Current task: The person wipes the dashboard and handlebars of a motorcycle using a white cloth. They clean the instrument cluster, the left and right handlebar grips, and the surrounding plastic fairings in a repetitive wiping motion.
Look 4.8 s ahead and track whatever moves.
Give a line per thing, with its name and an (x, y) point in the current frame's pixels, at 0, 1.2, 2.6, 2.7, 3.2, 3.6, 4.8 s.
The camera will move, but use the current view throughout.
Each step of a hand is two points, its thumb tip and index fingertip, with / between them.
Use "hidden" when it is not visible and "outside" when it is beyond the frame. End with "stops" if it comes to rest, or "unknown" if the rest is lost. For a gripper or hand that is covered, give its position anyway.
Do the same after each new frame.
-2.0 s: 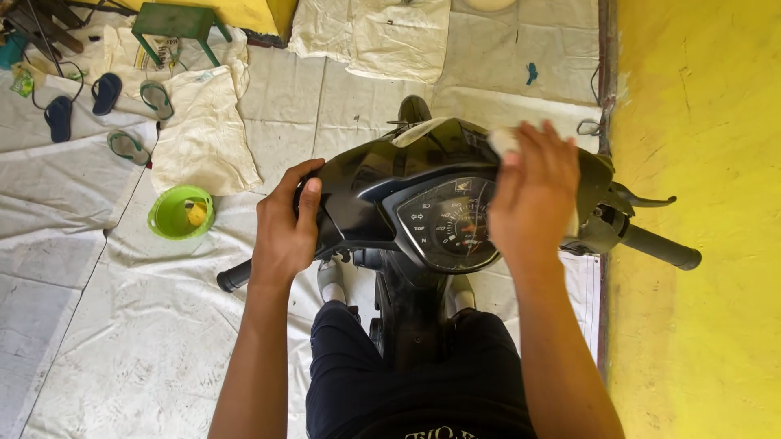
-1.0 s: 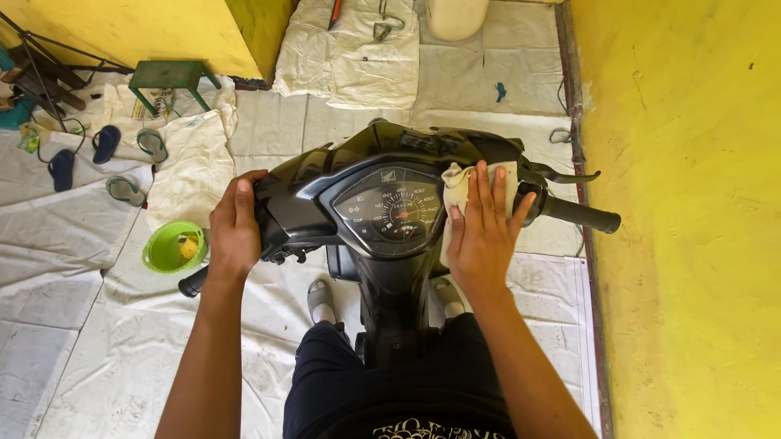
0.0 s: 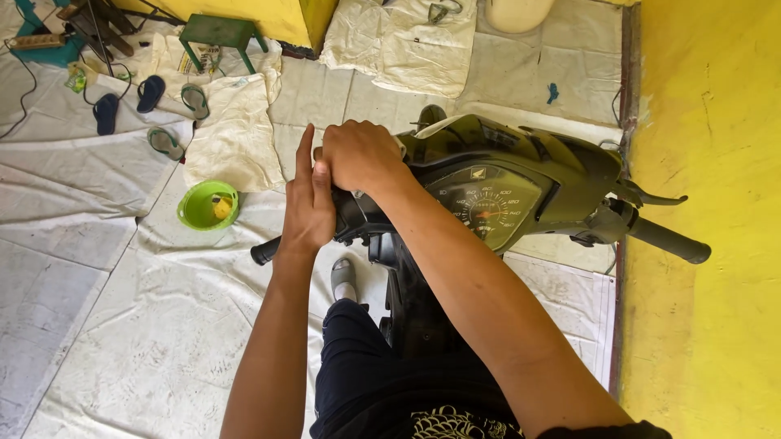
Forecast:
white cloth: (393, 146) (556, 191) (523, 206) (501, 207) (430, 216) (468, 208) (356, 194)
left hand: (323, 158)/(308, 127) (315, 155)/(327, 136) (319, 157)/(332, 149) (319, 156)/(331, 149) (317, 157)/(326, 146) (323, 161)/(336, 152) (304, 157)/(340, 155)
right hand: (325, 165)/(339, 160) (538, 211)/(571, 176) (509, 230)/(536, 195) (486, 234)/(514, 195) (436, 242)/(434, 203) (468, 233)/(481, 196) (365, 205)/(338, 178)

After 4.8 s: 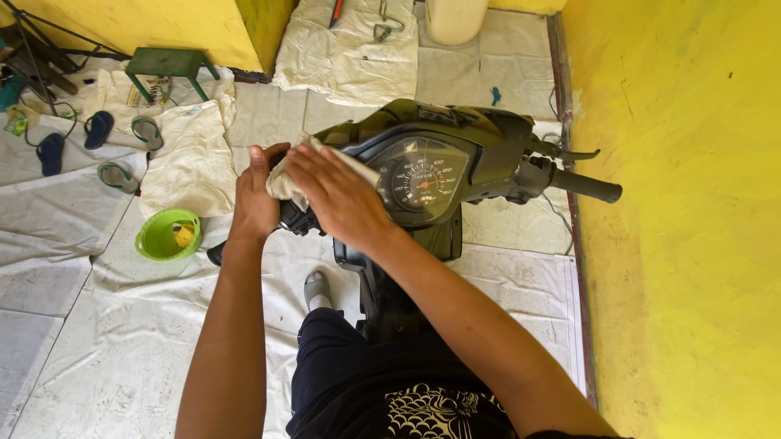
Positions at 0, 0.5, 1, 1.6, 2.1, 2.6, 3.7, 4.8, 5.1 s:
white cloth: (305, 173) (472, 107) (378, 104) (353, 122) (439, 154) (308, 139) (436, 120) (433, 127) (459, 141)
left hand: (252, 142)/(290, 145) (264, 139)/(288, 144) (270, 136)/(289, 141) (261, 135)/(286, 140) (264, 138)/(288, 143) (258, 139)/(284, 146) (260, 138)/(285, 145) (254, 142)/(285, 146) (261, 136)/(286, 141)
right hand: (315, 184)/(285, 158) (471, 115)/(481, 114) (385, 94)/(393, 101) (343, 130)/(360, 134) (420, 184)/(454, 143) (297, 156)/(312, 117) (439, 115)/(446, 106) (452, 113)/(454, 119) (476, 125)/(484, 115)

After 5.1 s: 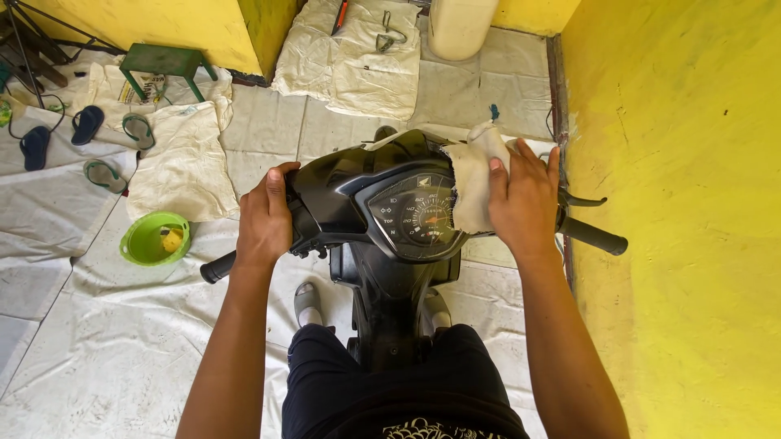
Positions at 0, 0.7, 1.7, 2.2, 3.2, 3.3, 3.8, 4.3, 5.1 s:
white cloth: (476, 177) (318, 175) (436, 234) (453, 245) (421, 164) (424, 166) (438, 187) (380, 170) (406, 224)
left hand: (272, 166)/(295, 167) (276, 166)/(298, 168) (276, 169)/(280, 149) (275, 167)/(279, 150) (278, 166)/(281, 152) (277, 166)/(281, 150) (283, 158)/(287, 144) (285, 156)/(291, 145) (274, 172)/(290, 159)
right hand: (495, 162)/(502, 151) (322, 171)/(333, 158) (444, 233)/(452, 195) (439, 244)/(473, 214) (427, 130)/(443, 138) (439, 141)/(450, 149) (447, 176)/(472, 150) (377, 139)/(408, 149) (368, 253)/(365, 207)

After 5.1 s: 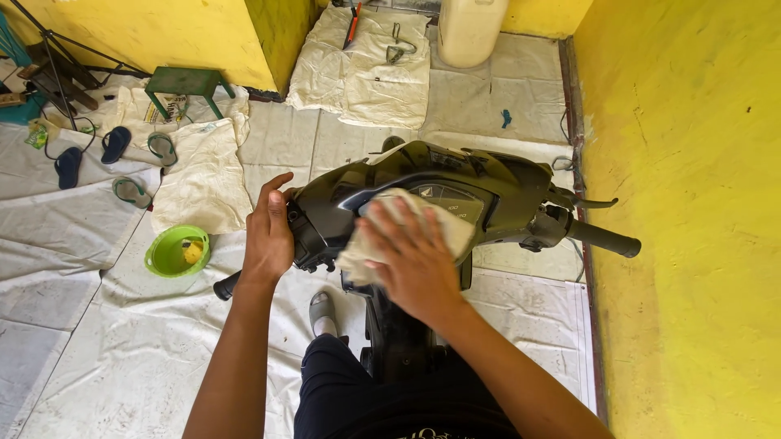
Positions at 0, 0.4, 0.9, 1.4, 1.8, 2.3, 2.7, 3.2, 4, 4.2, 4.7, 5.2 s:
white cloth: (403, 234) (418, 244) (327, 209) (382, 193) (436, 197) (410, 234) (333, 217) (366, 183) (403, 161) (389, 167) (356, 180) (385, 192)
left hand: (272, 187)/(290, 175) (276, 182)/(287, 173) (262, 181)/(284, 171) (277, 185)/(289, 173) (275, 184)/(286, 174) (277, 176)/(290, 169) (278, 176)/(291, 171) (278, 180)/(289, 175) (288, 180)/(292, 173) (295, 182)/(293, 173) (290, 182)/(292, 177) (286, 180)/(293, 177)
right hand: (366, 264)/(361, 219) (393, 265)/(388, 227) (293, 215)/(290, 180) (363, 174)/(382, 165) (454, 182)/(465, 155) (405, 245)/(427, 201) (333, 224)/(329, 182) (357, 163)/(388, 177) (400, 148)/(410, 145) (373, 151)/(395, 161) (356, 164)/(378, 169) (407, 189)/(396, 165)

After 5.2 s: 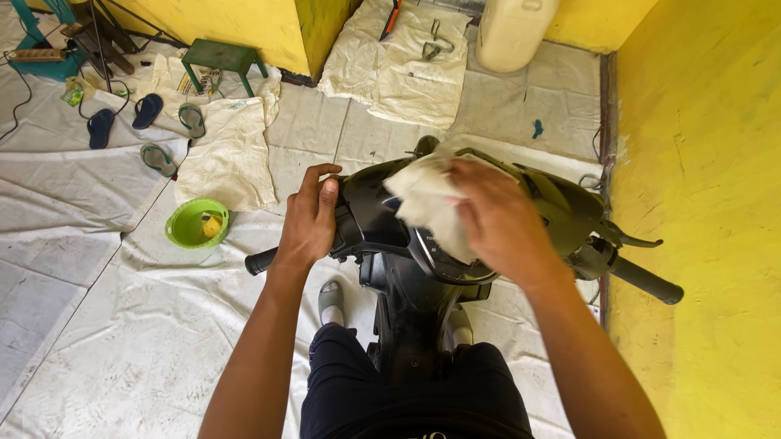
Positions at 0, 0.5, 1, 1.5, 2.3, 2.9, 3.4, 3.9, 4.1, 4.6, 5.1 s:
white cloth: (433, 201) (456, 182) (440, 162) (440, 168) (442, 170) (443, 167) (443, 167) (446, 168) (446, 168) (443, 168) (437, 166)
left hand: (333, 175)/(336, 171) (339, 176)/(337, 176) (339, 181)/(335, 177) (340, 180)/(336, 179) (351, 262)/(315, 232) (355, 265)/(315, 230) (355, 266)/(330, 192) (350, 266)/(322, 193) (351, 263)/(324, 190) (298, 158)/(344, 184) (303, 185)/(337, 199)
right hand: (458, 202)/(448, 174) (463, 160)/(474, 180) (444, 157)/(453, 152) (453, 160)/(459, 152) (454, 157)/(462, 150) (449, 158)/(459, 148) (452, 158)/(458, 148) (459, 156)/(462, 150) (455, 155)/(458, 154) (456, 159)/(459, 154) (449, 159)/(452, 156)

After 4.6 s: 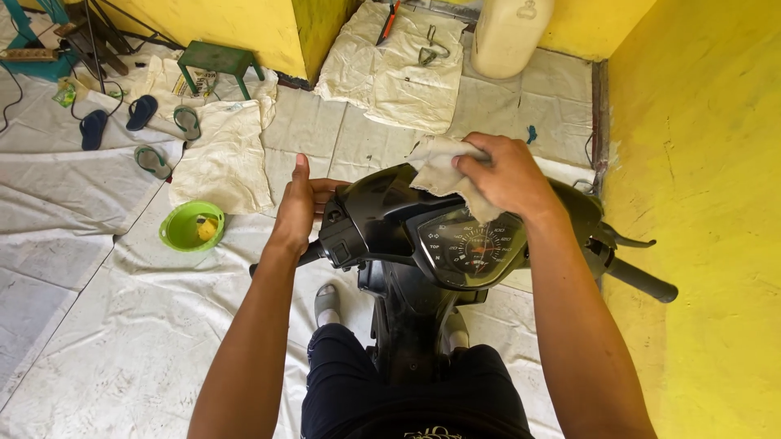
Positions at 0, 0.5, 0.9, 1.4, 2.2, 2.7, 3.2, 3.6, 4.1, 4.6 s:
white cloth: (447, 171) (440, 169) (441, 174) (449, 173) (388, 224) (380, 219) (488, 245) (420, 260) (478, 264) (471, 257)
left hand: (303, 159)/(347, 186) (308, 185)/(340, 201) (374, 266)/(322, 197) (373, 247)/(330, 182) (338, 178)/(334, 170) (322, 178)/(318, 177) (328, 170)/(314, 186) (328, 173)/(314, 182) (325, 172)/(314, 176) (326, 178)/(312, 194)
right hand: (459, 162)/(462, 158) (453, 162)/(455, 160) (454, 164)/(457, 157) (464, 162)/(468, 159) (388, 262)/(377, 221) (385, 246)/(367, 205) (477, 275)/(491, 226) (403, 293)/(400, 251) (462, 286)/(495, 248) (448, 280)/(475, 240)

